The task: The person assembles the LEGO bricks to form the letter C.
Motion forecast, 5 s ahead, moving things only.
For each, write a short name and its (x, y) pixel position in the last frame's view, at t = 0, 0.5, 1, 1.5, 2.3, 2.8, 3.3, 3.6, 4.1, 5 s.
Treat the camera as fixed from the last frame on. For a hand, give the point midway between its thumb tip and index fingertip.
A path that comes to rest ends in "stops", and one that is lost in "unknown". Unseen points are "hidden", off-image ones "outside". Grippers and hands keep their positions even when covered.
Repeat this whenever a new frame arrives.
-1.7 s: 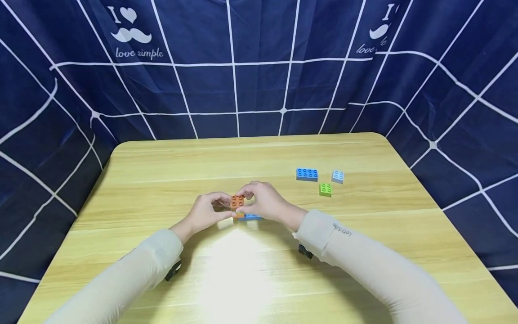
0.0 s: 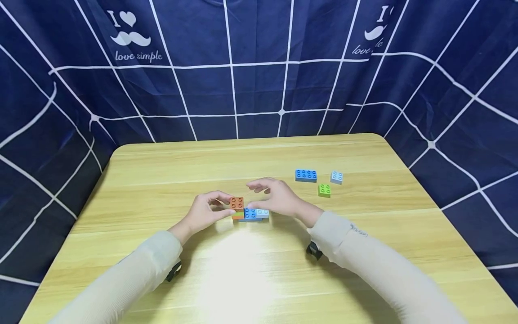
lime green 2x2 brick: (324, 190) (324, 190) (324, 190) (324, 190) (323, 190) (306, 181) (275, 181) (259, 183) (238, 193) (235, 198)
right hand: (254, 196) (297, 184) (328, 183) (332, 188) (333, 190) (315, 183) (283, 181) (266, 184) (245, 194) (242, 202)

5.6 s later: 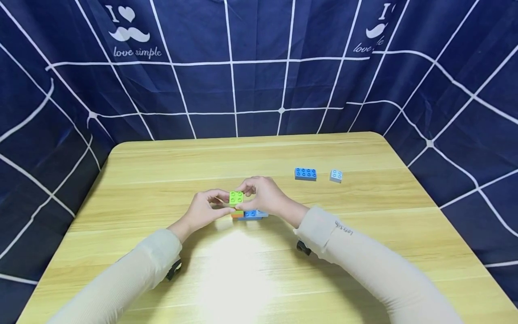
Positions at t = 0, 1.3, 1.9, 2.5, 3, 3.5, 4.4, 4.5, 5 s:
blue 2x4 brick: (305, 174) (305, 174) (305, 174) (305, 174) (307, 173) (301, 175) (266, 178) (263, 179) (251, 189)
right hand: (243, 202) (243, 200) (273, 183) (311, 169) (316, 173) (310, 177) (274, 180) (272, 182) (258, 191)

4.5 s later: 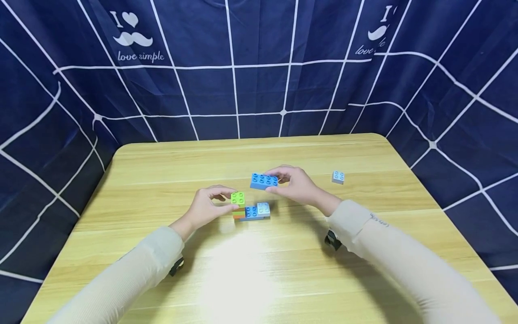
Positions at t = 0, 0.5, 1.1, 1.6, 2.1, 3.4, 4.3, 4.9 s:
blue 2x4 brick: (264, 181) (252, 191) stops
left hand: (244, 201) (244, 201) (243, 201) (243, 200) (243, 200) (255, 195) stops
right hand: (273, 183) (259, 193) (258, 196) (258, 196) (258, 197) (258, 197) (273, 186) (325, 164)

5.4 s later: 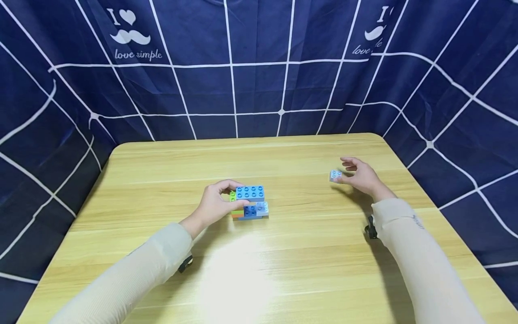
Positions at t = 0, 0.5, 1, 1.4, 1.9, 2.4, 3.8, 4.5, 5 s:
light blue 2x2 brick: (336, 176) (335, 175) (330, 176) (307, 183) (280, 190) (268, 194) (265, 197) stops
right hand: (346, 170) (343, 175) (338, 178) (314, 184) (287, 194) (273, 198) (270, 199) stops

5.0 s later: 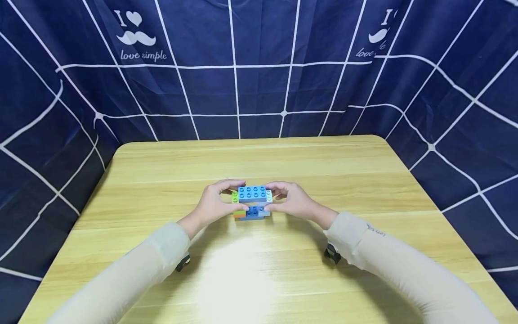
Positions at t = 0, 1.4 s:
blue 2x4 brick: (253, 193) (251, 182)
left hand: (253, 196) (241, 203)

